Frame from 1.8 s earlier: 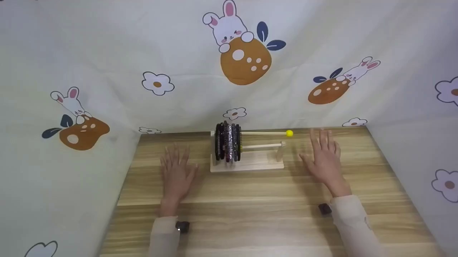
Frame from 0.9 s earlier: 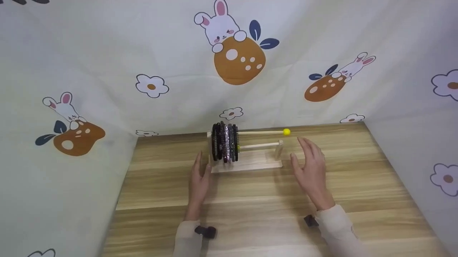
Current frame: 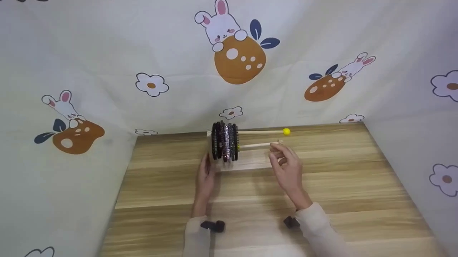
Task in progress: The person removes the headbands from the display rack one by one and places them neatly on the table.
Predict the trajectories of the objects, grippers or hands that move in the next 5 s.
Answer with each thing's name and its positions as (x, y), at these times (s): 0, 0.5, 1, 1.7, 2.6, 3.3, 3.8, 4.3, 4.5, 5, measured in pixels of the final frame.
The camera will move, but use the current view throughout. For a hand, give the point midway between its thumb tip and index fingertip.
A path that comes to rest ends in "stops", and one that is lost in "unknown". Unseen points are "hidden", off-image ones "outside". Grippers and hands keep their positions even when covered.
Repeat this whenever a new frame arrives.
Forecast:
black toothed headband: (235, 142) (235, 142) (235, 142) (236, 141) (243, 141) (255, 136) (258, 131) (262, 128) (265, 126) (274, 123)
right hand: (267, 151) (245, 148) (235, 146) (233, 146) (243, 140) (254, 134) (259, 132) (263, 130) (266, 129) (275, 126)

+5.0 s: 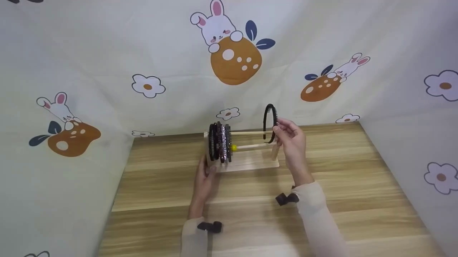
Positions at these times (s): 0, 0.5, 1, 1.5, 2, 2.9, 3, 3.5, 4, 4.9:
black toothed headband: (270, 124) (279, 121) (288, 122) (293, 125) (294, 127) (299, 134) (300, 134) (297, 138) (294, 144) (293, 146)
right hand: (271, 126) (280, 123) (290, 123) (292, 127) (297, 135) (303, 143) (303, 145) (300, 152) (298, 158) (297, 158)

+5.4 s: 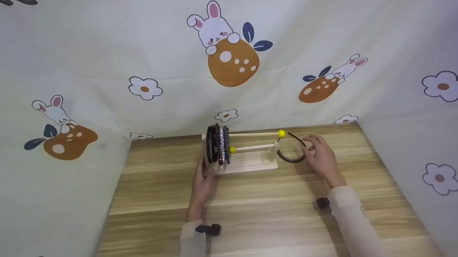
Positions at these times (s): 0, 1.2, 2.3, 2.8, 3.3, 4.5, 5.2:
right hand: (300, 145) (287, 141) (257, 147) (243, 150) (232, 151) (224, 153) (226, 152)

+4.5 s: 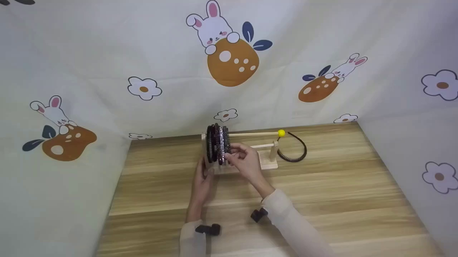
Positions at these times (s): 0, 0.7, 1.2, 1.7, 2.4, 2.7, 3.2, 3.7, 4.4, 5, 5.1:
dark gray toothed headband: (227, 143) (229, 143) (231, 139) (236, 136) (242, 133) (245, 132) (251, 130) (257, 127) (268, 124) (277, 121) (279, 121)
right hand: (224, 153) (226, 152) (229, 147) (235, 143) (241, 140) (244, 139) (250, 136) (257, 133) (267, 129) (277, 126) (279, 126)

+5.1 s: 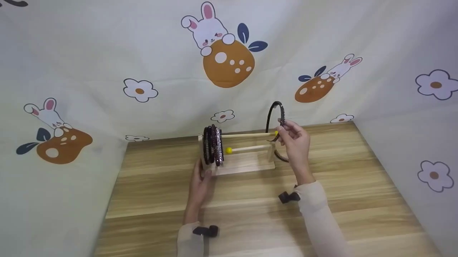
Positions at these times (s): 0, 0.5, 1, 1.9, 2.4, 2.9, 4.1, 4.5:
dark gray toothed headband: (276, 121) (281, 122) (286, 124) (296, 131) (299, 132) (310, 133) (315, 139) (320, 140)
right hand: (275, 126) (281, 127) (285, 129) (293, 139) (299, 144) (308, 146) (318, 153) (324, 155)

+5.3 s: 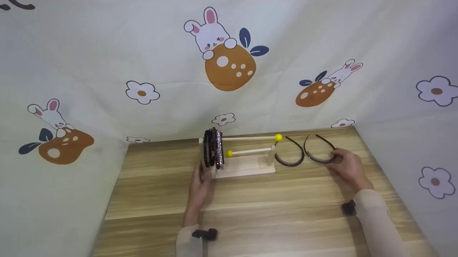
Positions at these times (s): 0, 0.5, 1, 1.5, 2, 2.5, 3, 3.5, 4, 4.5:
right hand: (326, 161) (327, 161) (326, 161) (323, 152) (315, 144) (308, 145) (300, 149) (288, 150) (267, 154) (241, 164)

